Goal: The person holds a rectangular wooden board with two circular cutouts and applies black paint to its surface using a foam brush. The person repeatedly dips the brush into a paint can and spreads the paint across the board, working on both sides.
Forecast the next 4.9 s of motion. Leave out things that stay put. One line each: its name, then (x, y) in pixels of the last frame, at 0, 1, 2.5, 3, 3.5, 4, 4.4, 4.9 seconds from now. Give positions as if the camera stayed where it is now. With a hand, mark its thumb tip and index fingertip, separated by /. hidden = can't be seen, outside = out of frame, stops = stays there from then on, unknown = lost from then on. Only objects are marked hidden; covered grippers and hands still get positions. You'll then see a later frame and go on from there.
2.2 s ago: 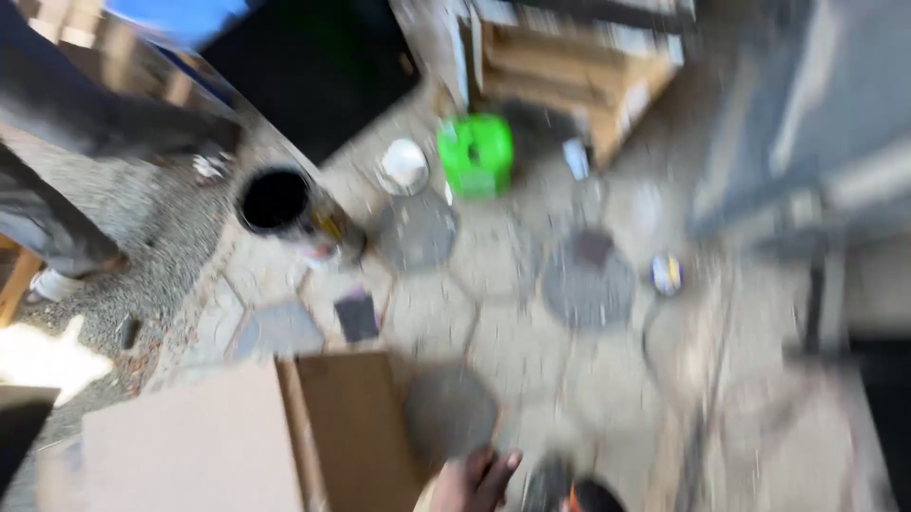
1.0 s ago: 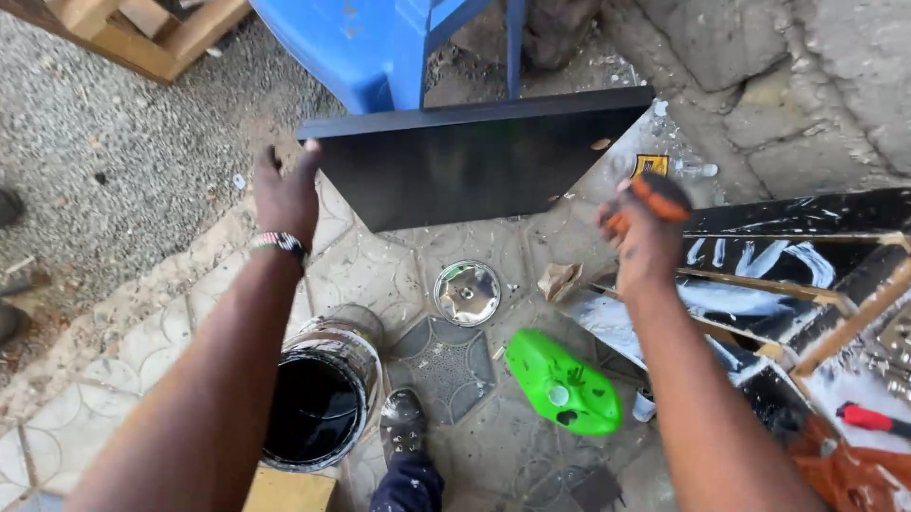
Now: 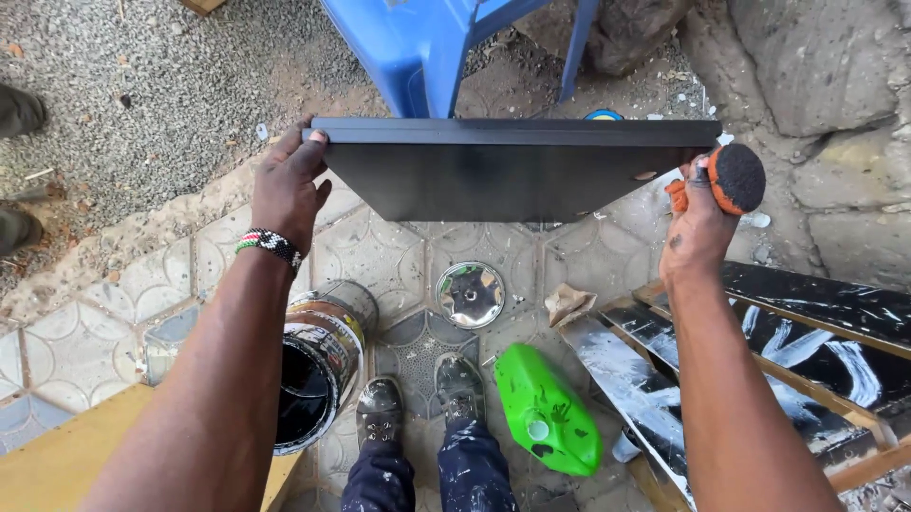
black board with two circular cutouts: (505, 174) (523, 179) (473, 312) (360, 393) outside outside outside outside
plain black board: (512, 124) (530, 139) (346, 278) stops
orange and black foam paint applicator: (727, 181) (746, 159) (728, 398) (686, 490) outside hidden outside outside
left hand: (319, 135)/(318, 111) (344, 133)/(337, 146) (312, 372)/(306, 379) outside outside unknown
right hand: (699, 164)/(702, 159) (711, 143)/(726, 151) (702, 373)/(690, 361) (643, 435)/(666, 437) outside unknown

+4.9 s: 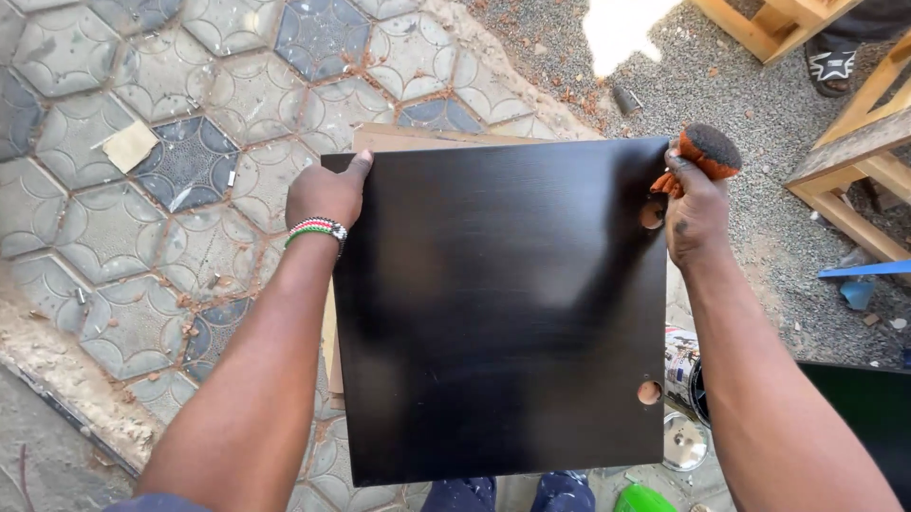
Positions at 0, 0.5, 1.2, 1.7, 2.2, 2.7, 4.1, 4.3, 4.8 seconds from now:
black board with two circular cutouts: (501, 310) (483, 318) (613, 346) stops
orange and black foam paint applicator: (703, 155) (681, 364) (711, 485) (754, 461) (696, 372) hidden (694, 403) (711, 402) (721, 415)
left hand: (366, 152)/(333, 184) (395, 338)/(332, 323) outside/(680, 464) (679, 490)/(683, 492) (679, 455)/(666, 428) (691, 444)/(672, 413) (696, 395)/(680, 389) stops
right hand: (668, 151)/(675, 152) (655, 343)/(654, 340) (690, 497)/(699, 475) (779, 462)/(758, 460) (706, 376)/(704, 383) (691, 377)/(691, 384) (708, 400)/(699, 392) (718, 401)/(708, 396) (726, 409)/(719, 410)

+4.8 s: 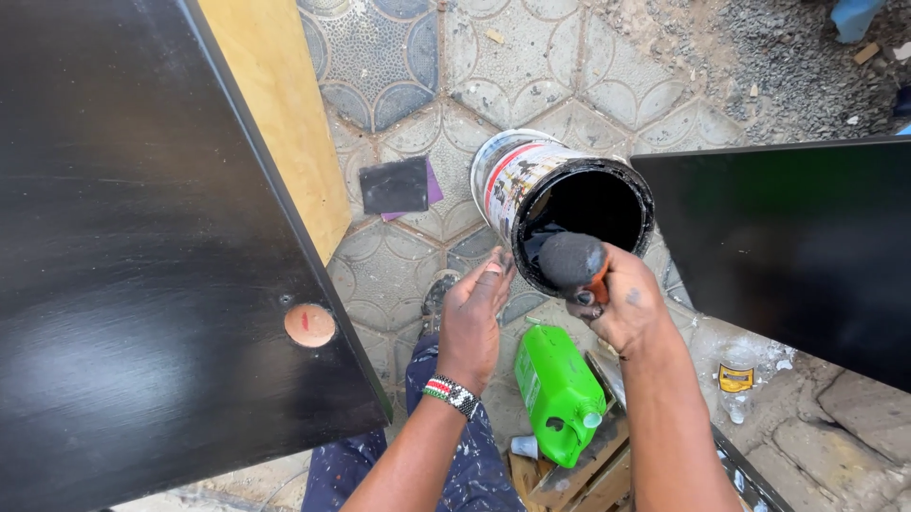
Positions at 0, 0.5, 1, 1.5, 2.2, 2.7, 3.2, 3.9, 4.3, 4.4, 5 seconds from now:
orange and black foam paint applicator: (575, 265) (539, 238) (537, 253) (539, 256) (543, 256) (543, 243) (511, 328) (329, 256) (376, 378) (341, 286) outside
left hand: (501, 263)/(505, 246) (501, 267)/(504, 250) (497, 272)/(501, 255) (502, 281)/(503, 263) (502, 277)/(501, 254) (500, 284)/(501, 260) (462, 404)/(465, 421) (113, 71)/(101, 254) (137, 104)/(73, 278) (146, 106)/(68, 276) (153, 121)/(37, 281)
right hand: (582, 255)/(573, 257) (559, 239)/(553, 217) (557, 244)/(540, 233) (559, 245)/(549, 247) (556, 236)/(544, 238) (560, 238)/(550, 236) (527, 335)/(512, 309) (355, 262)/(350, 258) (395, 383)/(383, 366) (368, 295)/(353, 283) outside

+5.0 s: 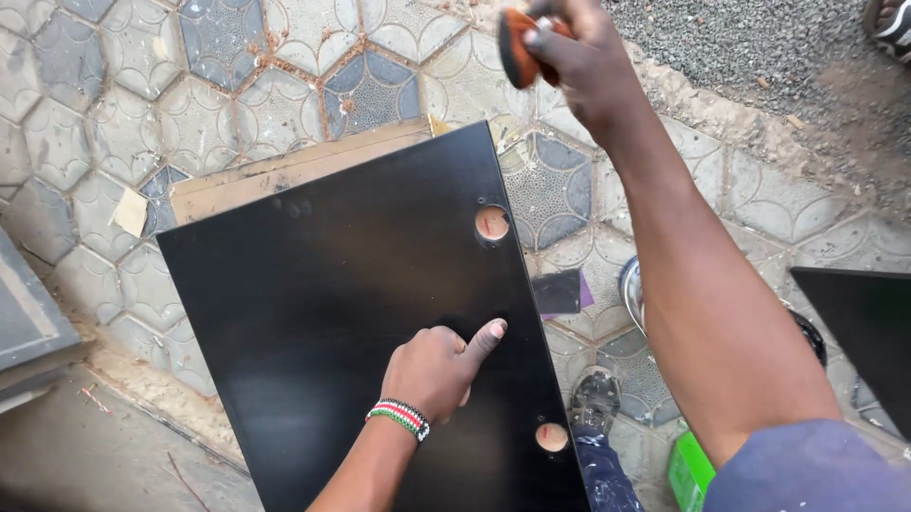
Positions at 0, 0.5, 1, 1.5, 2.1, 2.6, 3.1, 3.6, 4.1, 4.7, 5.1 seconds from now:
black board with two circular cutouts: (373, 334) (373, 334) (373, 334) (373, 334) (373, 334) (373, 334) (373, 334) (373, 334) (373, 334) (363, 317) (370, 325)
orange and black foam paint applicator: (524, 47) (566, 394) outside (496, 198) (561, 299) (504, 161) (528, 365) (625, 472) (683, 489) (649, 414) (606, 404)
left hand: (501, 320)/(453, 402) (491, 305)/(460, 396) (489, 304)/(453, 386) (480, 297)/(457, 385) (491, 309)/(458, 398) (493, 312)/(465, 402) (488, 306)/(460, 400) (486, 302)/(453, 388) (486, 308)/(467, 390) (523, 498)/(559, 505) (505, 495)/(519, 474)
right hand: (519, 55)/(514, 37) (570, 391)/(565, 373) outside (519, 202)/(497, 202) (564, 261)/(558, 253) (499, 141)/(492, 151) (533, 332)/(514, 336) (617, 453)/(588, 442) (694, 465)/(647, 444) (660, 400)/(635, 391) (610, 398)/(583, 392)

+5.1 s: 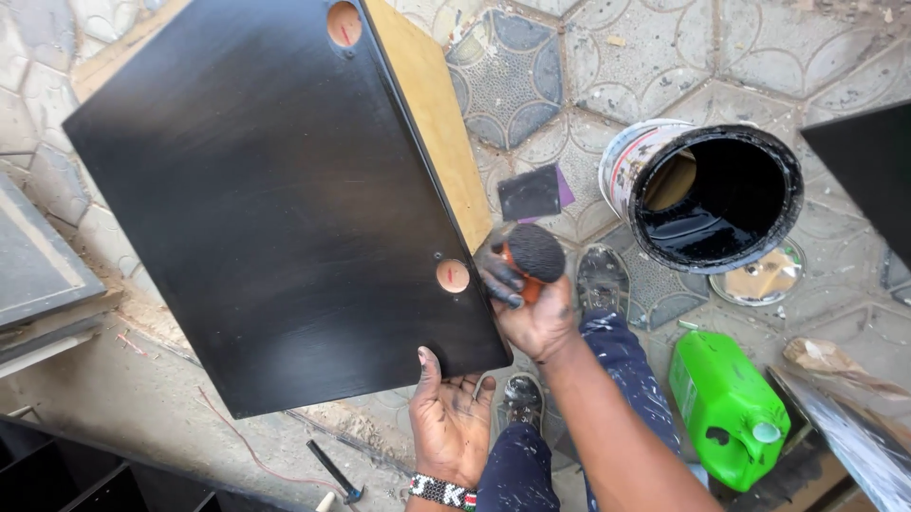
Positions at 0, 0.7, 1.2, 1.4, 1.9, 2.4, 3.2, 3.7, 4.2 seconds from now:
black board with two circular cutouts: (292, 206) (295, 217) (287, 220) (298, 223) (284, 208) (284, 208) (284, 208) (284, 208) (263, 226)
orange and black foam paint applicator: (531, 257) (483, 225) (501, 223) (532, 241) (488, 144) outside (525, 331) (530, 445) (498, 335)
left hand: (421, 353)/(446, 339) (395, 374)/(415, 342) (406, 370)/(424, 345) (423, 374)/(447, 351) (376, 197)/(396, 286) (352, 118)/(348, 219) (324, 91)/(335, 193) (309, 100)/(323, 195) (315, 183)/(338, 243)
right hand: (533, 249)/(507, 248) (477, 235)/(467, 229) (487, 231)/(477, 227) (522, 238)/(520, 245) (500, 137)/(488, 116) outside (532, 321)/(511, 332) (521, 425)/(503, 396) (509, 318)/(498, 285)

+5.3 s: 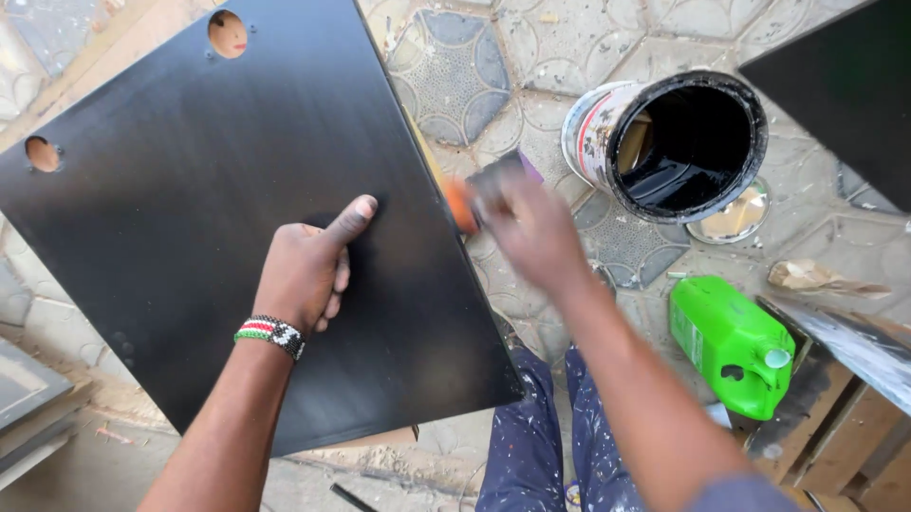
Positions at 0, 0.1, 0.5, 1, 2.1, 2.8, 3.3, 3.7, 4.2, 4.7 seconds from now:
orange and black foam paint applicator: (461, 203) (442, 123) (555, 415) (420, 99) (544, 426) outside (503, 307) (539, 226) (414, 14) (538, 296)
left hand: (375, 198)/(336, 287) (369, 193)/(338, 289) (320, 165)/(334, 274) (358, 187)/(352, 289) (327, 169)/(334, 277) (331, 173)/(328, 283) (328, 178)/(349, 287) (327, 173)/(348, 285) (334, 171)/(347, 284) (329, 183)/(352, 285)
right hand: (482, 208)/(501, 225) (464, 148)/(477, 152) (556, 410)/(559, 403) (436, 90)/(446, 97) (553, 426)/(562, 417) outside (503, 301)/(523, 296) (544, 237)/(539, 218) outside/(401, 12) (527, 269)/(518, 279)

